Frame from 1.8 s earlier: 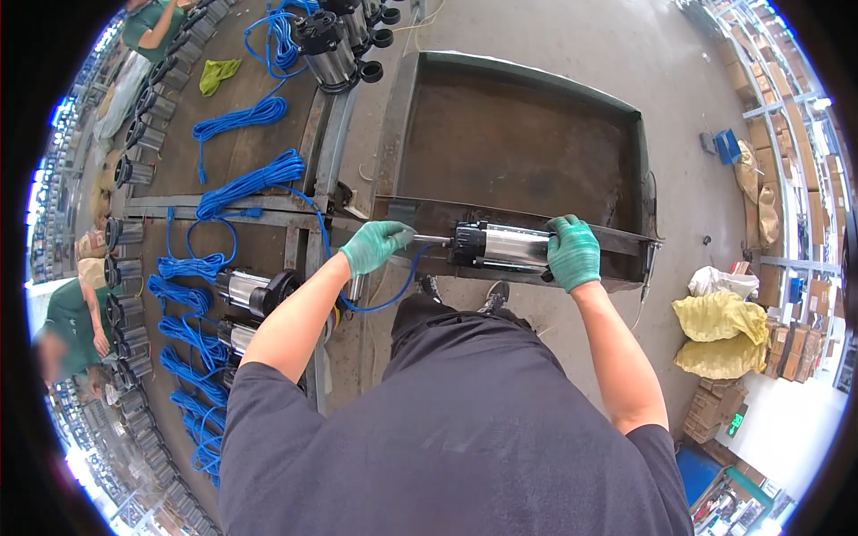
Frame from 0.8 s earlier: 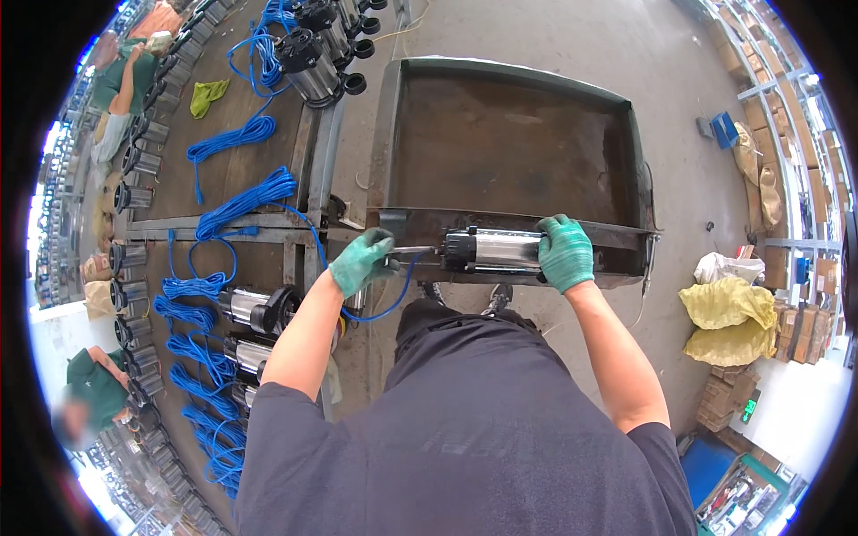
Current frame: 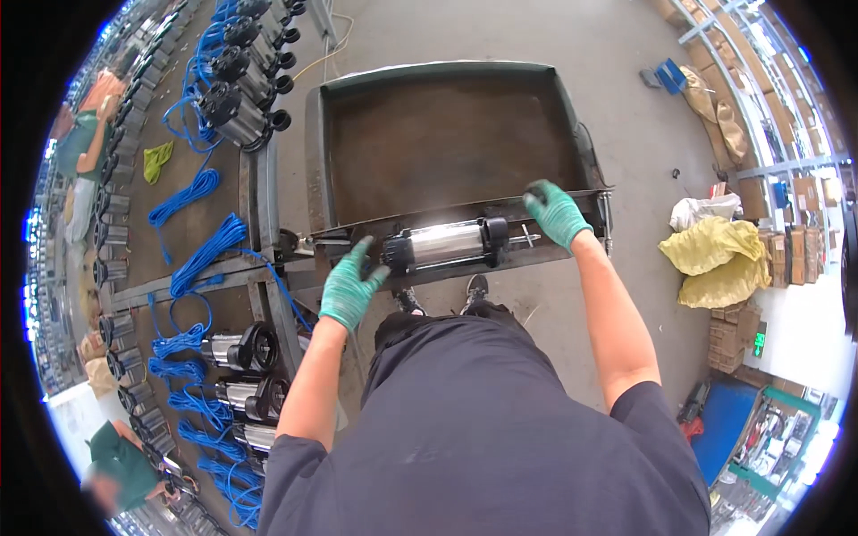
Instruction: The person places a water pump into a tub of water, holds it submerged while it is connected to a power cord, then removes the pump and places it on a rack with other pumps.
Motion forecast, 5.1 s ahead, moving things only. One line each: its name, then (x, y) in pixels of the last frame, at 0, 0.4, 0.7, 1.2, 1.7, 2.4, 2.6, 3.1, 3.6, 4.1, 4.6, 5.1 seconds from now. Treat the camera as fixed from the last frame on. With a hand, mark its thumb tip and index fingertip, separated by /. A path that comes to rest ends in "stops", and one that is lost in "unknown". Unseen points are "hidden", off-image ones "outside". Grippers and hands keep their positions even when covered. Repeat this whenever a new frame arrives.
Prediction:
steel and black water pump with blue cord: (445, 245) (439, 244) (435, 245) (433, 243) (433, 242) (433, 243) (432, 244) (426, 244) (478, 231) (507, 235) (513, 233) (416, 248)
metal tube air fitting with crossbar: (523, 240) (513, 241) (508, 240) (510, 242) (505, 241) (505, 241) (520, 231) (597, 207) (607, 214) stops
left hand: (384, 271)/(369, 243) (404, 278)/(385, 243) (401, 280)/(383, 244) (401, 279)/(381, 245) (400, 278)/(381, 244) (399, 277)/(380, 243) (350, 277)/(333, 268) (349, 294)/(344, 291) (382, 247)/(377, 241) (435, 232)/(440, 216) (428, 238)/(428, 221) (307, 264)/(302, 256)
right hand: (525, 196)/(527, 191) (522, 250)/(522, 243) (509, 252)/(520, 255) (518, 239)/(507, 231) (515, 252)/(503, 235) (513, 247)/(504, 239) (533, 241)/(532, 235) (594, 226)/(604, 222) (532, 224)/(538, 217) (535, 232)/(538, 226) (536, 237)/(539, 223) (459, 228)/(459, 213)

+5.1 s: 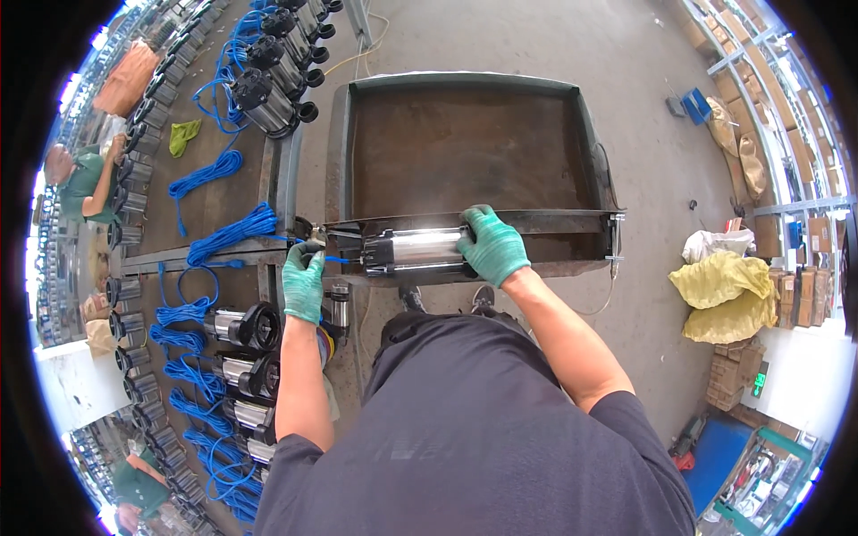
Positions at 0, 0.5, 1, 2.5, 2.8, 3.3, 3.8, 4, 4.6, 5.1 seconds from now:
steel and black water pump with blue cord: (426, 249) (514, 242) (463, 241) (237, 275) stops
large metal water tub: (472, 165) (472, 165) (472, 165) (472, 165) (472, 165) (466, 171) (463, 157) (460, 143) (454, 95) (450, 64)
left hand: (319, 251)/(315, 243) (438, 229)/(439, 215) (325, 238)/(321, 217) (191, 277)/(181, 267) (286, 229)/(280, 218) (373, 193)/(364, 212) (366, 159)/(356, 178) (366, 139)/(356, 158) (369, 77)/(359, 98) (372, 46)/(362, 62)
right hand: (470, 233)/(471, 219) (543, 246)/(547, 228) (520, 248)/(507, 222) (287, 251)/(298, 247) (480, 196)/(483, 198) (540, 191)/(543, 198) (533, 157)/(539, 169) (530, 137)/(538, 150) (521, 74)/(528, 86) (514, 42)/(521, 51)

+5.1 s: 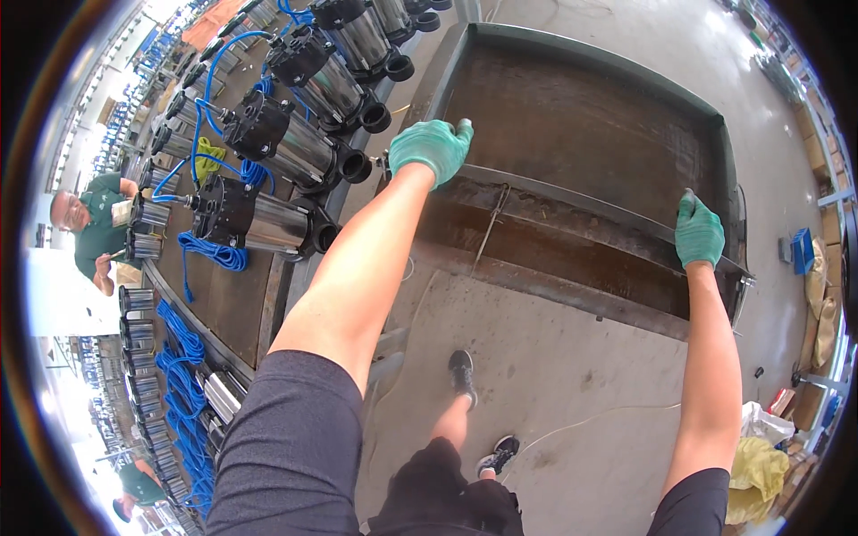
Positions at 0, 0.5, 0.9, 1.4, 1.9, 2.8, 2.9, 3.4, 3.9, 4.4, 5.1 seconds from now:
steel and black water pump with blue cord: (257, 220) (257, 220) (257, 220) (257, 220) (257, 220) (426, 225) (481, 231) (574, 187) (577, 173) (537, 203) (524, 202)
large metal water tub: (576, 161) (583, 142) (583, 141) (589, 148) stops
metal tube air fitting with crossbar: hidden hidden hidden hidden hidden hidden hidden hidden hidden (736, 273) (702, 273)
left hand: (463, 122)/(444, 141) (484, 97)/(466, 120) (481, 106)/(464, 126) (483, 111)/(468, 125) (238, 204)/(239, 201) (96, 120)/(172, 188) (111, 51)/(202, 144) (384, 121)/(415, 149) (423, 178)/(438, 208) (495, 208)/(475, 158) (492, 204)/(468, 174)
right hand: (685, 191)/(686, 203) (690, 169)/(691, 181) (683, 170)/(684, 185) (680, 177)/(681, 194) (687, 221)/(678, 230) (487, 247)/(480, 232) (533, 251)/(521, 226) (649, 207)/(646, 190) (626, 193)/(635, 186) (712, 299)/(730, 296) (717, 291)/(708, 282)

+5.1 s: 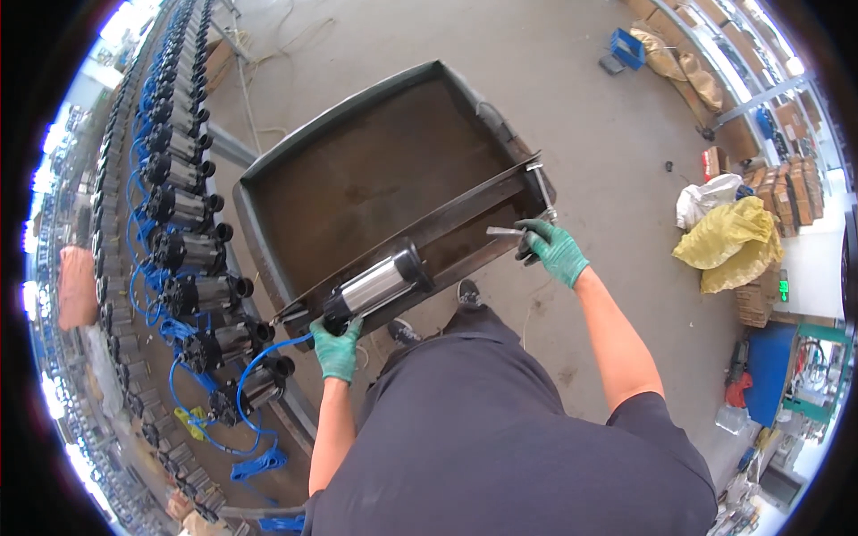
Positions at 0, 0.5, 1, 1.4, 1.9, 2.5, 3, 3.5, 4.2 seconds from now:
metal tube air fitting with crossbar: (507, 232) (440, 257) stops
right hand: (527, 233)/(519, 229) (450, 246)/(443, 246) (446, 244)/(449, 242) (439, 244)/(442, 255) (438, 237)/(436, 256) (438, 250)/(440, 243) (438, 239)/(452, 262) (437, 245)/(440, 247) (455, 263)/(450, 250)

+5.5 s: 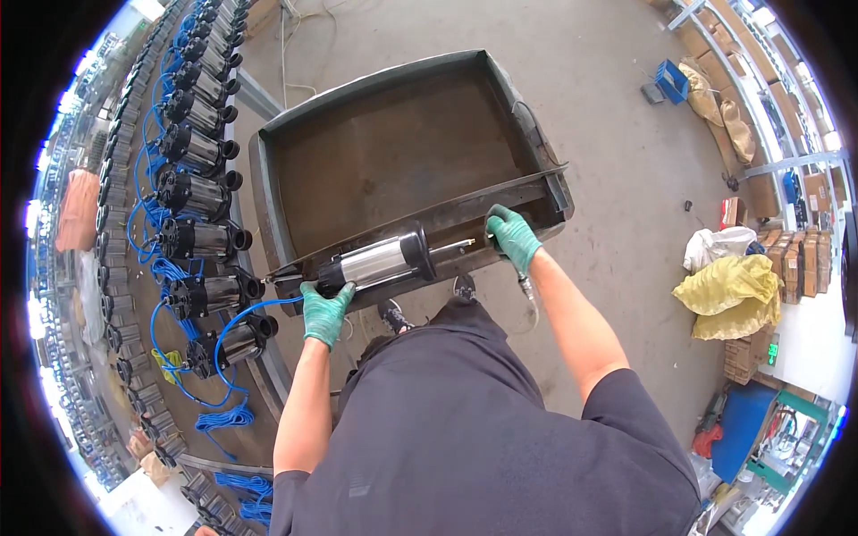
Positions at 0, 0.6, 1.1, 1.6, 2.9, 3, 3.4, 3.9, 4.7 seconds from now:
metal T-handle socket wrench: hidden hidden hidden hidden (300, 275) (300, 276) (289, 296) (314, 290) (317, 286)
air hose with metal nozzle: (524, 283) (500, 291) (502, 291) (571, 214) (566, 229) stops
left hand: (350, 286)/(325, 280) (353, 288)/(326, 286) (353, 287)/(327, 283) (357, 284)/(329, 280) (289, 273)/(287, 273) (292, 277)/(288, 276) (282, 299)/(286, 296) (297, 291)/(306, 292) (304, 284)/(309, 289)
right hand: (488, 222)/(482, 225) (476, 222)/(469, 235) (479, 229)/(473, 231) (559, 178)/(563, 177) (417, 230)/(413, 227) stops

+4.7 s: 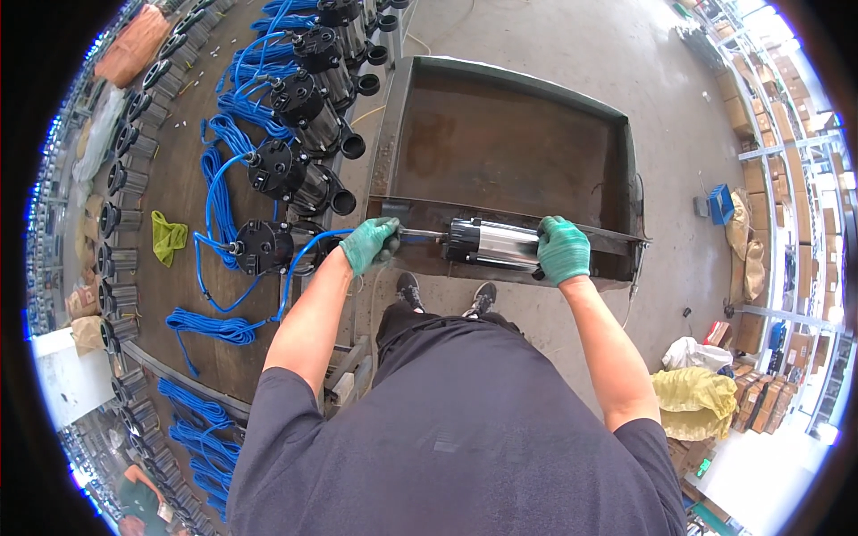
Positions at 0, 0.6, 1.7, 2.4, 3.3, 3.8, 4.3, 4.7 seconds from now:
left hand: (400, 225)/(401, 232) (406, 231)/(415, 225) (401, 221)/(399, 239) (405, 246)/(389, 236) (402, 217)/(397, 243) (400, 253)/(392, 247) (401, 244)/(390, 240) (400, 241)/(398, 230)

